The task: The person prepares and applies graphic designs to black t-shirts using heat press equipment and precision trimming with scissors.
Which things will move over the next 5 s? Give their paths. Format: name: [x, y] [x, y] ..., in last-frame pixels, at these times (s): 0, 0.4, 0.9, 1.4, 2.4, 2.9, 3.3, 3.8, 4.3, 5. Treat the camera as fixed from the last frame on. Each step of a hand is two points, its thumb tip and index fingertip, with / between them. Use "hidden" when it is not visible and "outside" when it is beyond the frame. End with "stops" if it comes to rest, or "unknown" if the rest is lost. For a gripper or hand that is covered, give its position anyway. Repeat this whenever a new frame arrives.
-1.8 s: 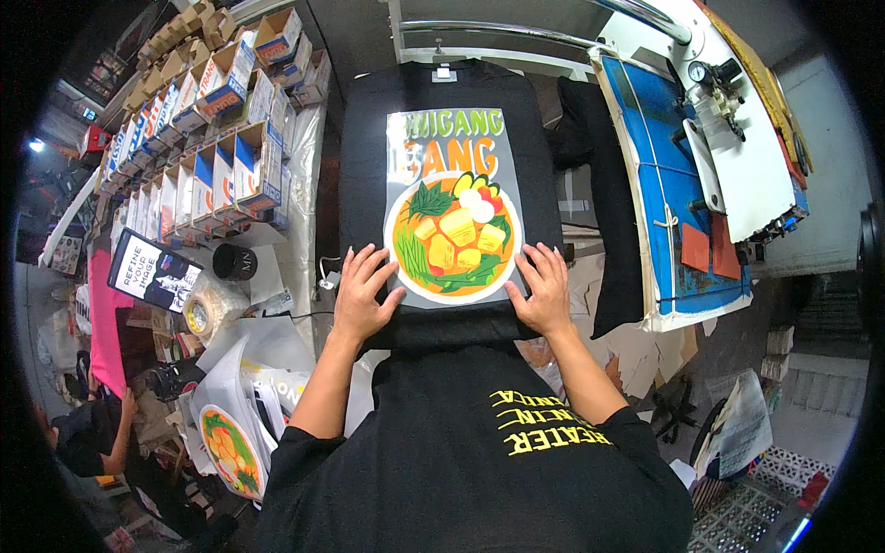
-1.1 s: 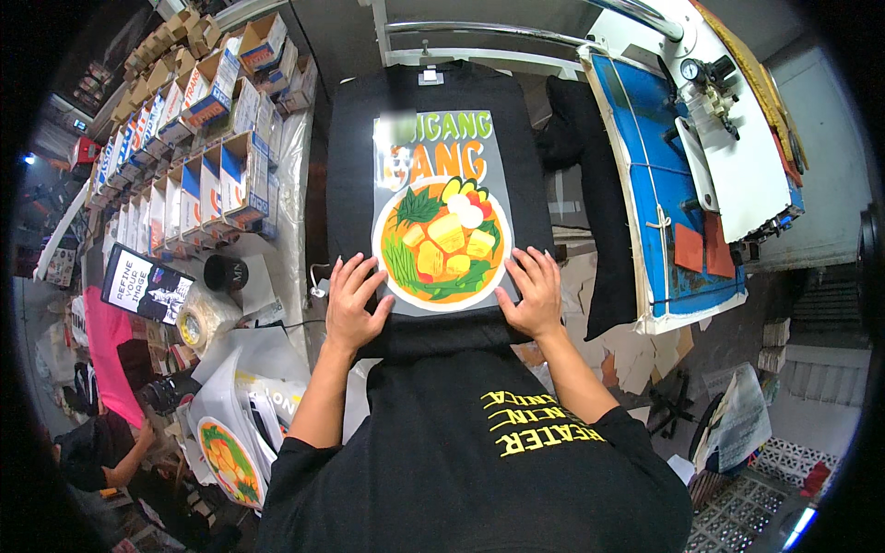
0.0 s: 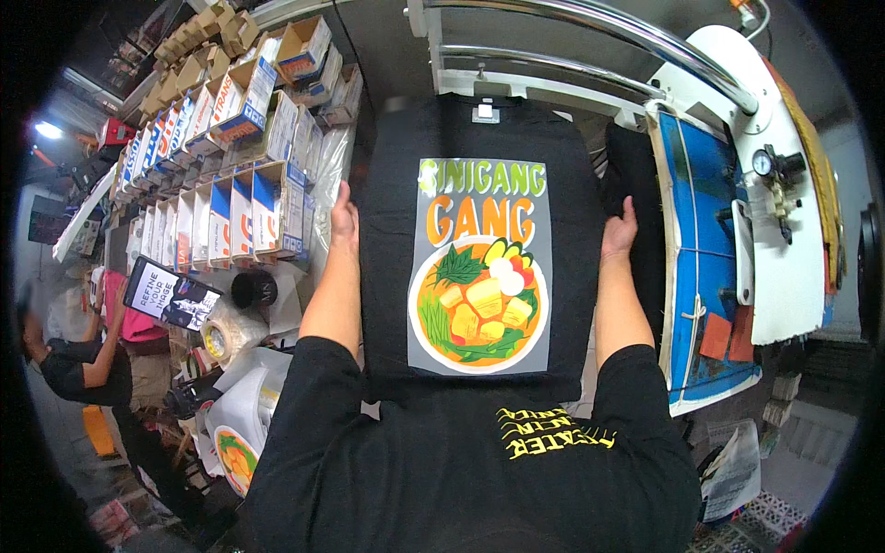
black t-shirt with Sinigang Gang design: [481, 252] [485, 254] [485, 254] [485, 257] [485, 260] [484, 265] stops
left hand: [349, 180]/[371, 178] [332, 178]/[336, 169] [329, 170]/[339, 160] [412, 329]/[414, 310] [365, 285]/[369, 282] [365, 282]/[367, 277] [350, 297]/[347, 268] [355, 318]/[356, 297] [451, 374]/[458, 365] [464, 371]/[469, 359]
right hand: [627, 198]/[606, 189] [633, 196]/[627, 186] [633, 198]/[623, 188] [558, 324]/[571, 301] [598, 307]/[596, 300] [608, 300]/[622, 276] [608, 300]/[623, 281] [594, 317]/[590, 312] [758, 352]/[766, 353] [735, 338]/[742, 342]

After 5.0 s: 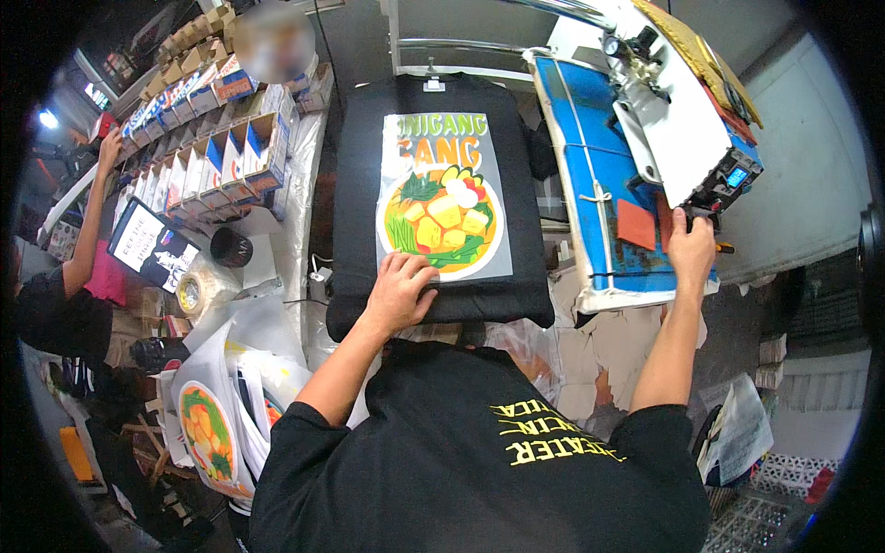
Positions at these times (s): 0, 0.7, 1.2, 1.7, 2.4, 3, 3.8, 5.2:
blue and white heat press head: [639, 166] [486, 162] [450, 162] [416, 149] stops
black t-shirt with Gold Rank print: [542, 152] [542, 152] [542, 152] [613, 209] [671, 239] [630, 228] [670, 210] [631, 212]
left hand: [431, 293]/[434, 274] [307, 313]/[307, 306] [341, 388]/[342, 381] [560, 301]/[551, 305] [602, 324]/[598, 297] [610, 317]/[610, 292] outside [591, 137]/[599, 140]
right hand: [679, 209]/[690, 220] [479, 212]/[547, 133] [489, 238]/[516, 173] [686, 275]/[673, 275] [740, 303]/[733, 283] [704, 273]/[704, 268] outside [647, 142]/[642, 140]

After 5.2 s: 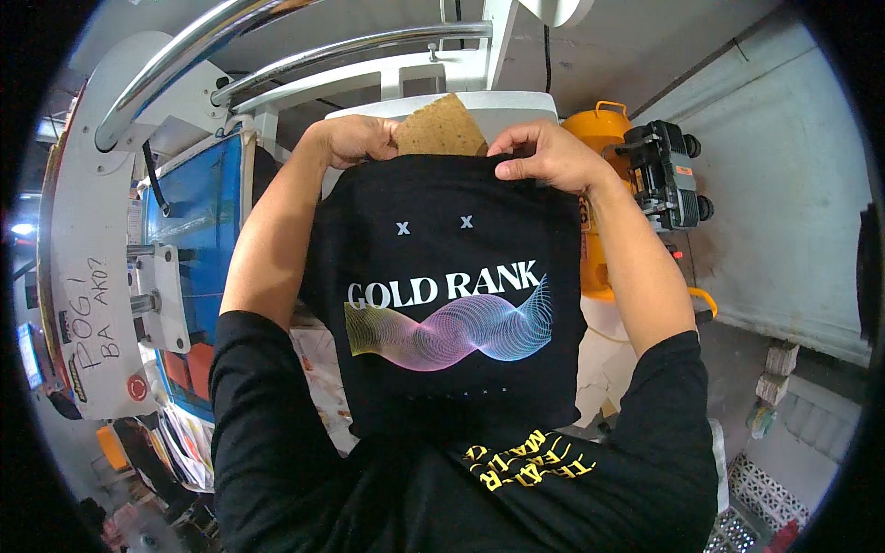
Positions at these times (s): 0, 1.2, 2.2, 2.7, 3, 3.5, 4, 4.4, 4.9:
black t-shirt with Gold Rank print: [449, 304] [452, 308] [451, 307] [451, 307] [451, 307] [451, 307] [451, 307] [451, 307] [466, 286]
small brown sheet: [440, 131] [439, 174] hidden hidden hidden hidden hidden hidden hidden
left hand: [389, 170]/[417, 164] [409, 190]/[408, 170] [374, 206]/[395, 186] [263, 326]/[259, 302] [273, 414]/[271, 405] [100, 400]/[104, 396] [140, 372]/[146, 382] [297, 340]/[291, 333] [428, 168]/[424, 154]
right hand: [491, 167]/[490, 159] [475, 184]/[480, 167] [438, 240]/[460, 185] [418, 246]/[436, 195] [420, 308]/[456, 263] [540, 352]/[567, 329] [568, 360]/[582, 343] [590, 339]/[600, 326] [486, 182]/[488, 160]

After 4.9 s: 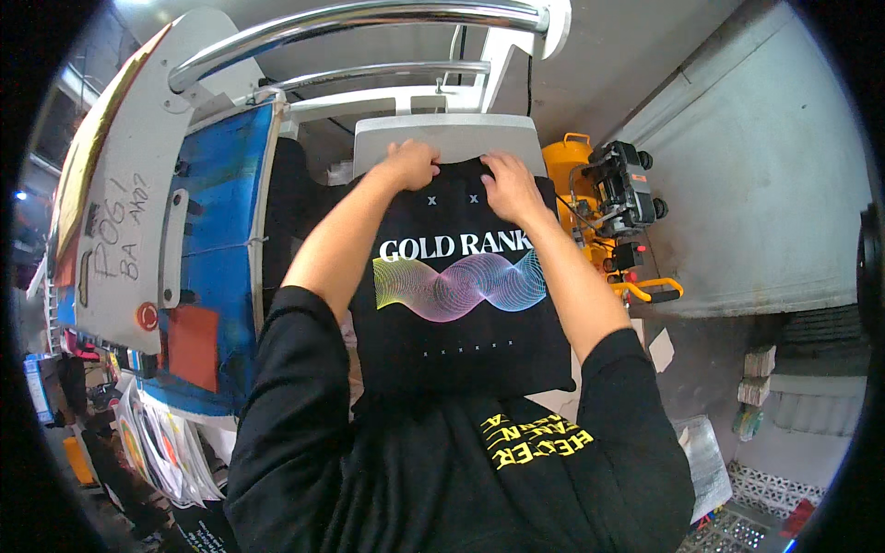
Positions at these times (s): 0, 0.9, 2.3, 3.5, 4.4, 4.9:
blue and white heat press head: [173, 249] [173, 249] [176, 254] [247, 254] [425, 275] [439, 235]
left hand: [436, 169]/[431, 160] [442, 155]/[432, 149] [149, 343]/[138, 348] [233, 377]/[212, 366] [482, 375]/[469, 378] [181, 335]/[178, 332]
right hand: [484, 176]/[485, 160] [485, 162]/[485, 149] [433, 268]/[451, 227] [538, 282]/[546, 265] [603, 341]/[612, 335] [447, 461]/[435, 432]

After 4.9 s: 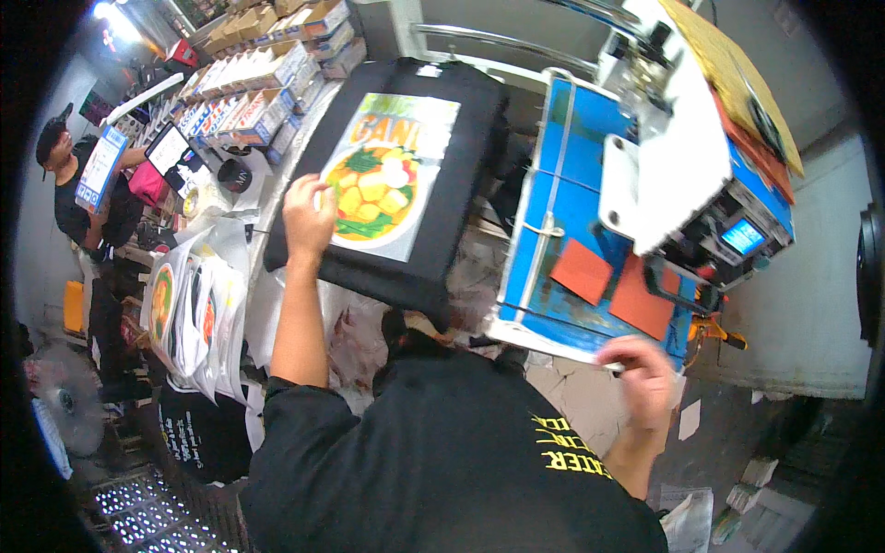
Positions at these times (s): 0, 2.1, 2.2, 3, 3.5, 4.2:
left hand: [328, 191]/[324, 187] outside outside [211, 341]/[203, 334] [158, 295]/[160, 298] [162, 313]/[158, 309]
right hand: [625, 373]/[614, 348] [301, 516]/[308, 511] [319, 495]/[326, 488] [371, 340]/[403, 362] [251, 315]/[272, 316] [188, 269]/[192, 265]

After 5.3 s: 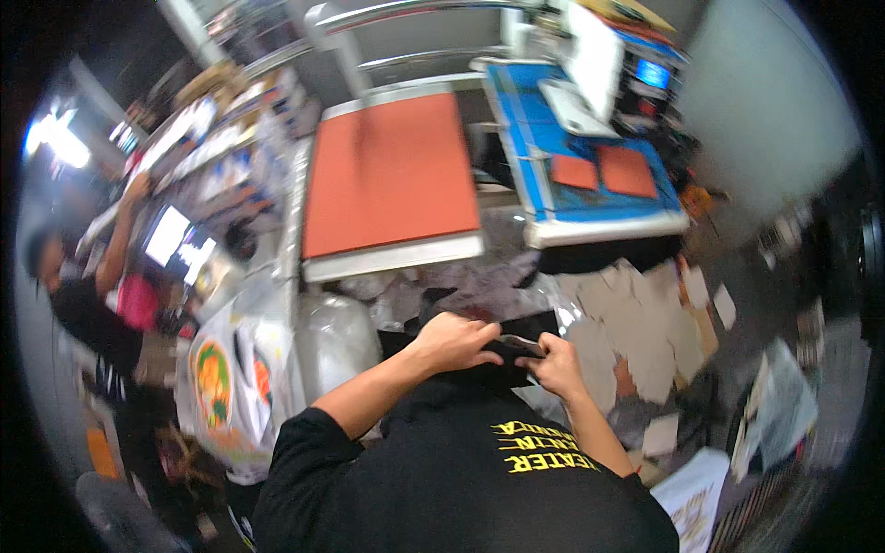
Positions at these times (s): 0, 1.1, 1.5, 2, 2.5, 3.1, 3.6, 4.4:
plain black t-shirt: [477, 346] [408, 321] [346, 243] [392, 215] [389, 223] [380, 213] [380, 213] [389, 224]
small red silicone pad: [574, 171] [574, 171] [574, 171] [574, 171] [574, 171] [577, 157] [390, 212] [383, 153]
left hand: [497, 364]/[489, 334] [306, 308]/[307, 302] [245, 236]/[241, 238] [306, 242]/[324, 253] [291, 268]/[292, 272] [282, 258]/[283, 259] [349, 200]/[349, 184] [368, 141]/[375, 136]
right hand: [520, 362]/[535, 360] [510, 326]/[511, 316] [528, 196]/[536, 193] [472, 203]/[472, 214] [508, 217]/[502, 226] [578, 164]/[602, 157] [397, 208]/[406, 198] [391, 170]/[394, 164]

